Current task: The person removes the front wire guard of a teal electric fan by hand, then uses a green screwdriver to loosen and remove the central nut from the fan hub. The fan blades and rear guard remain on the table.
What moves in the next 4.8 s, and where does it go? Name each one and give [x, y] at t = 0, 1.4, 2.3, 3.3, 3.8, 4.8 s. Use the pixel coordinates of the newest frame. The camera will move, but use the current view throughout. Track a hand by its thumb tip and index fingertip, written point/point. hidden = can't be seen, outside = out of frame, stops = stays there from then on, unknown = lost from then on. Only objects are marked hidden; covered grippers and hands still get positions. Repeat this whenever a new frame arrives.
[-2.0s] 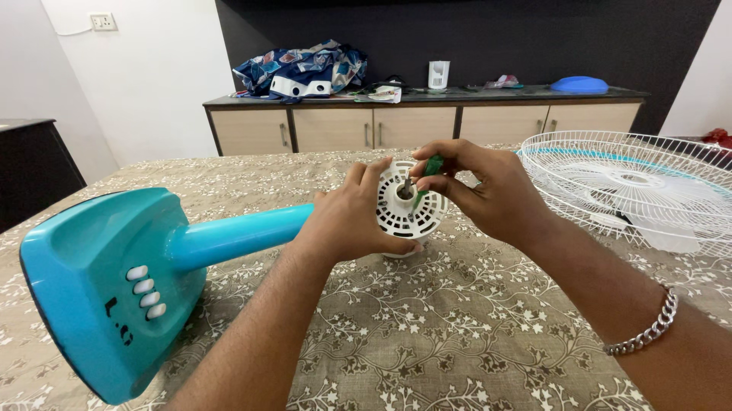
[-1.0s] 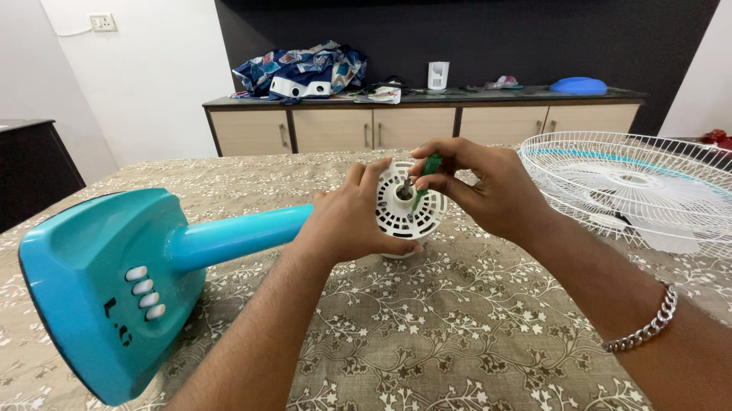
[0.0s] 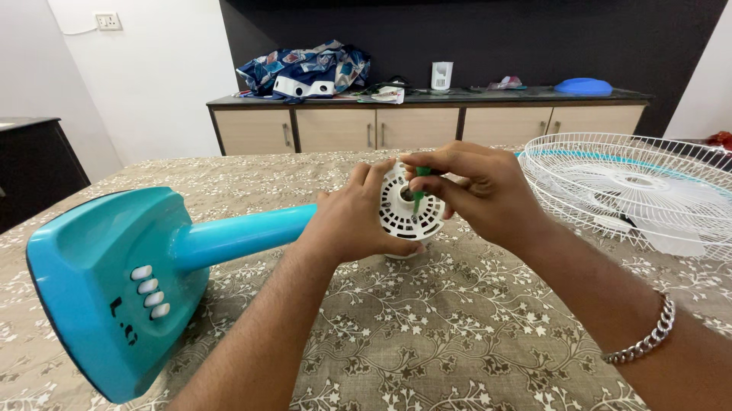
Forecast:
right hand: [421, 188]/[407, 161] [417, 201]/[415, 175] [430, 186]/[420, 158] [422, 201]/[412, 173] [427, 194]/[410, 175] [425, 192]/[416, 159]

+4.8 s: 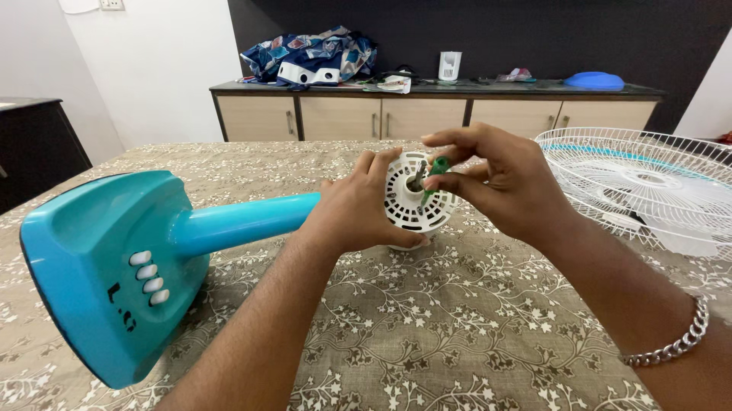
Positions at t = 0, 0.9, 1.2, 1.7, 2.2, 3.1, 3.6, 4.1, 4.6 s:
right hand: [437, 182]/[428, 147] [426, 193]/[425, 163] [432, 193]/[414, 170] [436, 179]/[428, 140] [438, 182]/[431, 153] [432, 185]/[426, 156] [427, 196]/[423, 163] [438, 177]/[433, 150] [431, 186]/[419, 156]

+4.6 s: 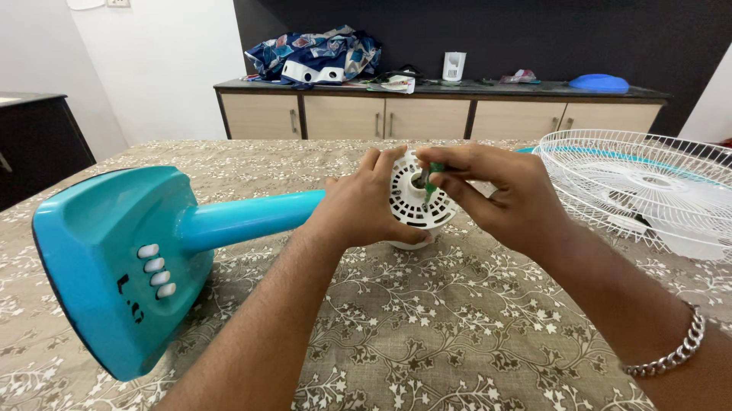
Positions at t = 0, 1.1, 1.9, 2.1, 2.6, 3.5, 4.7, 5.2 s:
left hand: [427, 246]/[399, 147] [437, 245]/[397, 146] [436, 237]/[397, 145] stops
right hand: [438, 185]/[426, 154] [438, 174]/[435, 149] [429, 178]/[417, 141] [431, 169]/[423, 143] [436, 163]/[426, 138] [441, 166]/[432, 144] [438, 173]/[431, 143] [435, 178]/[425, 153]

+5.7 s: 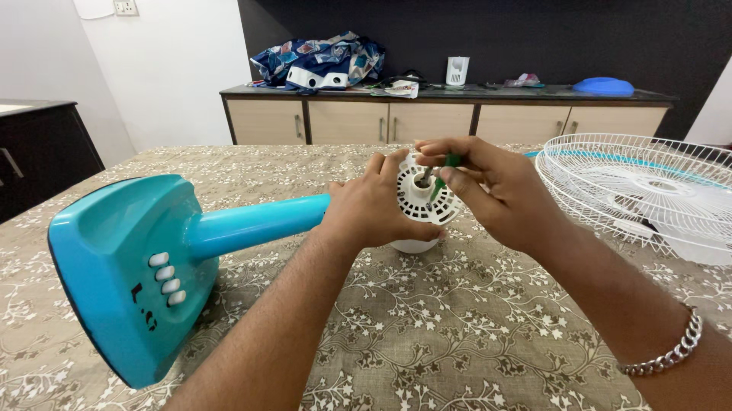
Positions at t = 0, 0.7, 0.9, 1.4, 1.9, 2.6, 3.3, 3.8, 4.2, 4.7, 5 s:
green screwdriver: [443, 177] [444, 181] [441, 181] [446, 179] [451, 181] [447, 185] [435, 184] [478, 120] [443, 141] [441, 143] [437, 149]
right hand: [442, 180]/[430, 156] [435, 187]/[425, 150] [444, 183]/[430, 146] [447, 181]/[440, 139] [451, 186]/[454, 130] [446, 186]/[435, 153] [444, 191]/[426, 149] [496, 113]/[500, 81] [452, 140]/[446, 101] [451, 144]/[441, 110] [443, 156]/[433, 118]

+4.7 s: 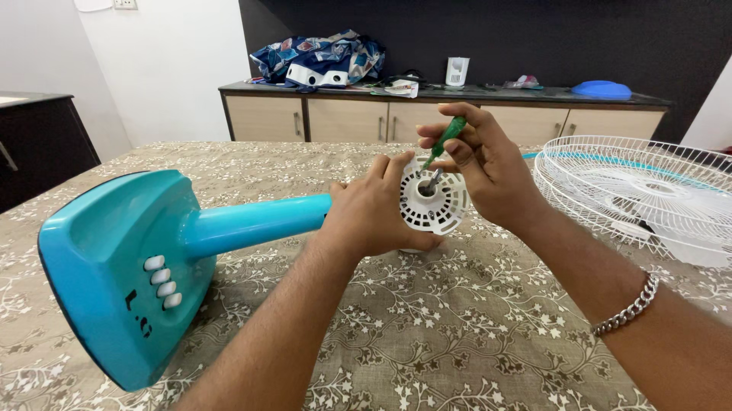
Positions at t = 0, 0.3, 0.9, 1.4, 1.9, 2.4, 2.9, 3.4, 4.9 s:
right hand: [452, 144]/[442, 110] [443, 157]/[434, 118] [435, 148]/[423, 115] [430, 144]/[421, 115] [431, 140]/[422, 105] [422, 141]/[413, 108] [426, 136]/[415, 117] [435, 127]/[424, 103] [441, 125]/[435, 108]

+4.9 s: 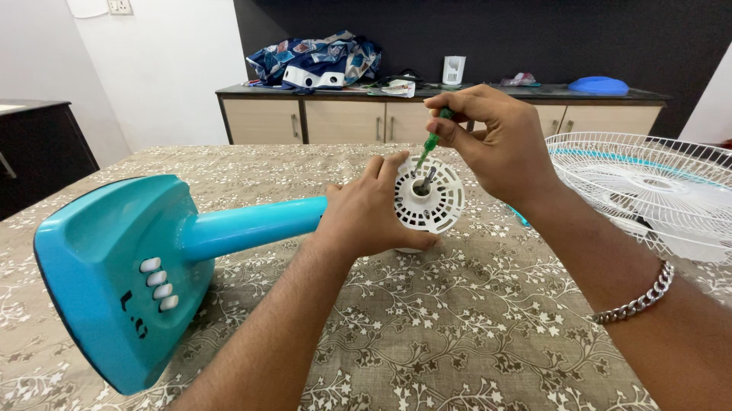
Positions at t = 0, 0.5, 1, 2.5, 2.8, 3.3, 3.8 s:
green screwdriver: [432, 138] [435, 139] [435, 138] [420, 138] [435, 141] [422, 160] [421, 160]
right hand: [436, 124]/[429, 108] [436, 125]/[431, 109] [436, 124]/[431, 109] [410, 135]/[405, 108] [436, 138]/[446, 144] [423, 161]/[437, 145] [420, 155]/[431, 145]

